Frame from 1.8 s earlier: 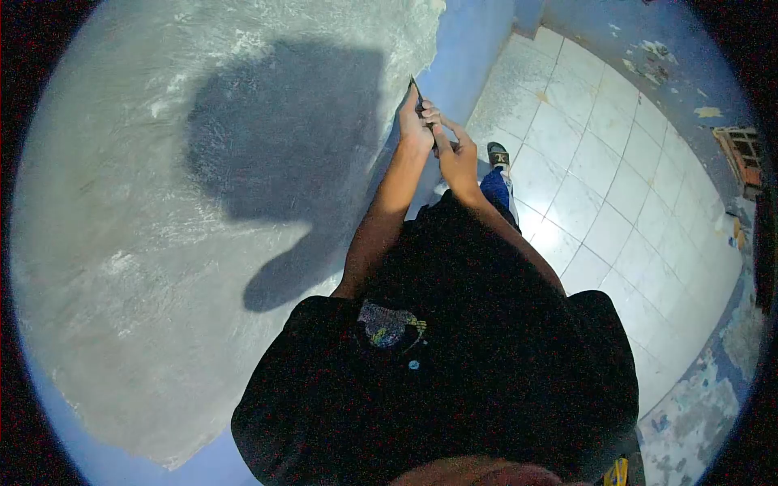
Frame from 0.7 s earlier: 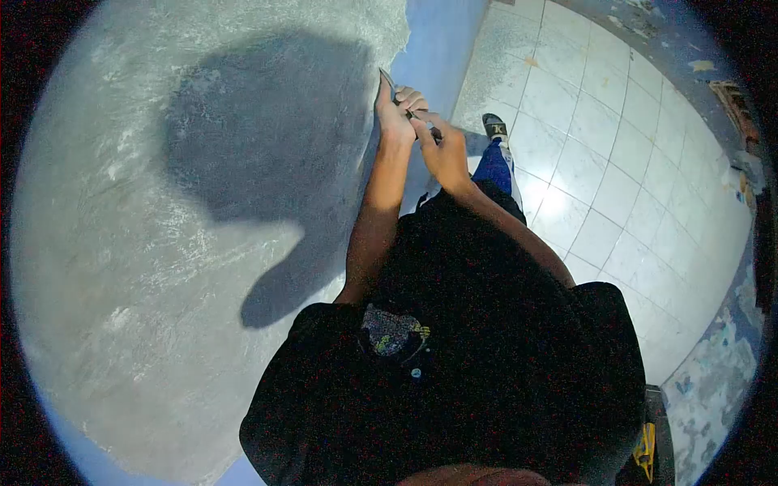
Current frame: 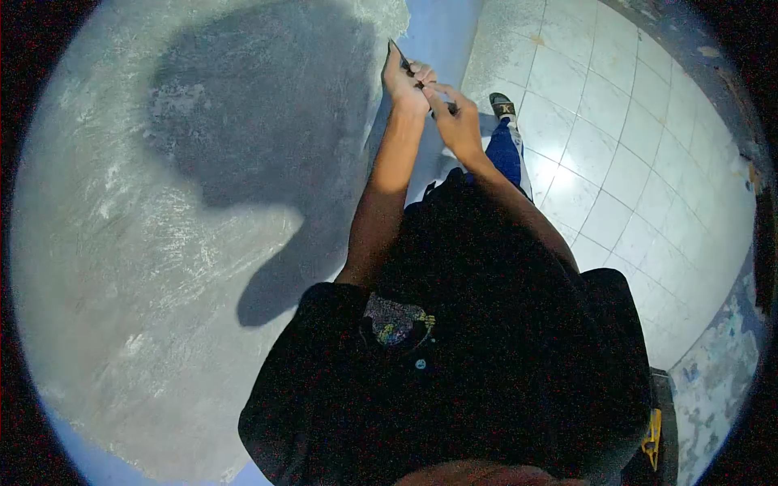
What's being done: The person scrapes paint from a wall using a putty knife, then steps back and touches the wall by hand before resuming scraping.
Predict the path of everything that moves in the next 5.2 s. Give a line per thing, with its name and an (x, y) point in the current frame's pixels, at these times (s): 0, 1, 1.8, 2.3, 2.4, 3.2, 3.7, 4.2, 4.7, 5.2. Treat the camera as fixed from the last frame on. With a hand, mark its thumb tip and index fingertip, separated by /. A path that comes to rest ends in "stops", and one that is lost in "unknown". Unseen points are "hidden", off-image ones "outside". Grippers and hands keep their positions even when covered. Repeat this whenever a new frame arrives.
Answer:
putty knife with black handle: (417, 80) (427, 66) (415, 83) (419, 81) (412, 80) (426, 65) (420, 72) (424, 70) (422, 56) (428, 60)
left hand: (385, 48)/(406, 66) (395, 40)/(415, 49) (387, 49)/(401, 58) (389, 55)/(406, 57) (388, 53)/(405, 58) (394, 37)/(413, 56) (392, 38)/(411, 58) (394, 40)/(411, 54) (401, 33)/(416, 50) (401, 36)/(421, 48)
right hand: (430, 97)/(429, 92) (442, 83)/(440, 79) (430, 89)/(430, 82) (436, 91)/(432, 87) (432, 89)/(430, 86) (442, 81)/(437, 78) (440, 83)/(436, 79) (439, 84)/(435, 82) (439, 67)/(436, 64) (447, 70)/(443, 72)

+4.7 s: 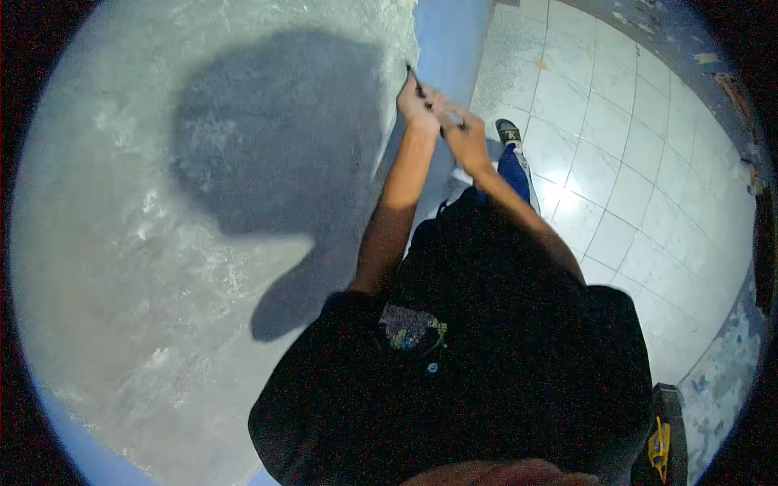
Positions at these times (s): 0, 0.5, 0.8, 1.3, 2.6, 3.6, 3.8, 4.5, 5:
putty knife with black handle: (427, 102) (433, 106) (438, 109) hidden hidden (599, 214) (599, 221) (581, 198) (529, 192)
left hand: (408, 78)/(421, 95) (408, 82)/(426, 93) (394, 124)/(419, 115) (325, 267)/(314, 248) unknown
right hand: (441, 114)/(439, 110) (449, 116)/(445, 117) (450, 118)/(448, 119) (547, 189)/(549, 194) (619, 235)/(622, 244) (590, 216)/(592, 219) (587, 217)/(588, 220) (583, 210)/(587, 214) (522, 198)/(518, 190)

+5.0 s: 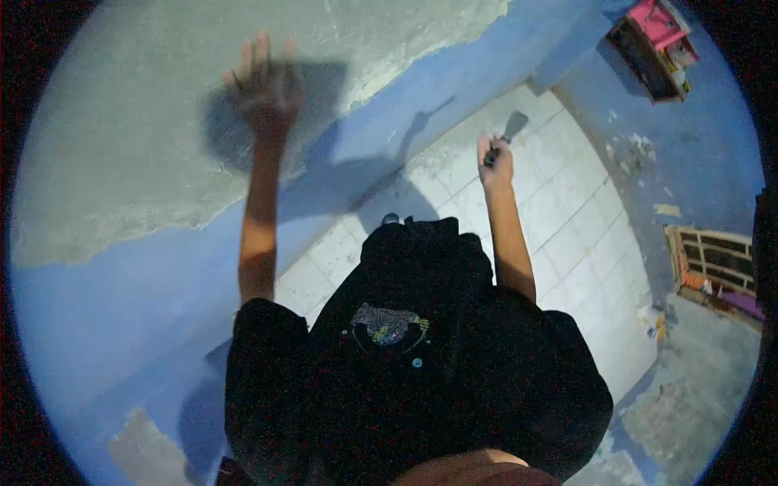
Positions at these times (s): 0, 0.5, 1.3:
putty knife with black handle: (502, 140) (398, 131) (402, 101)
left hand: (296, 65)/(290, 41) (392, 103)/(401, 116) (394, 73)/(404, 84)
right hand: (495, 141)/(494, 136) (396, 151)/(398, 140) (406, 112)/(403, 115)

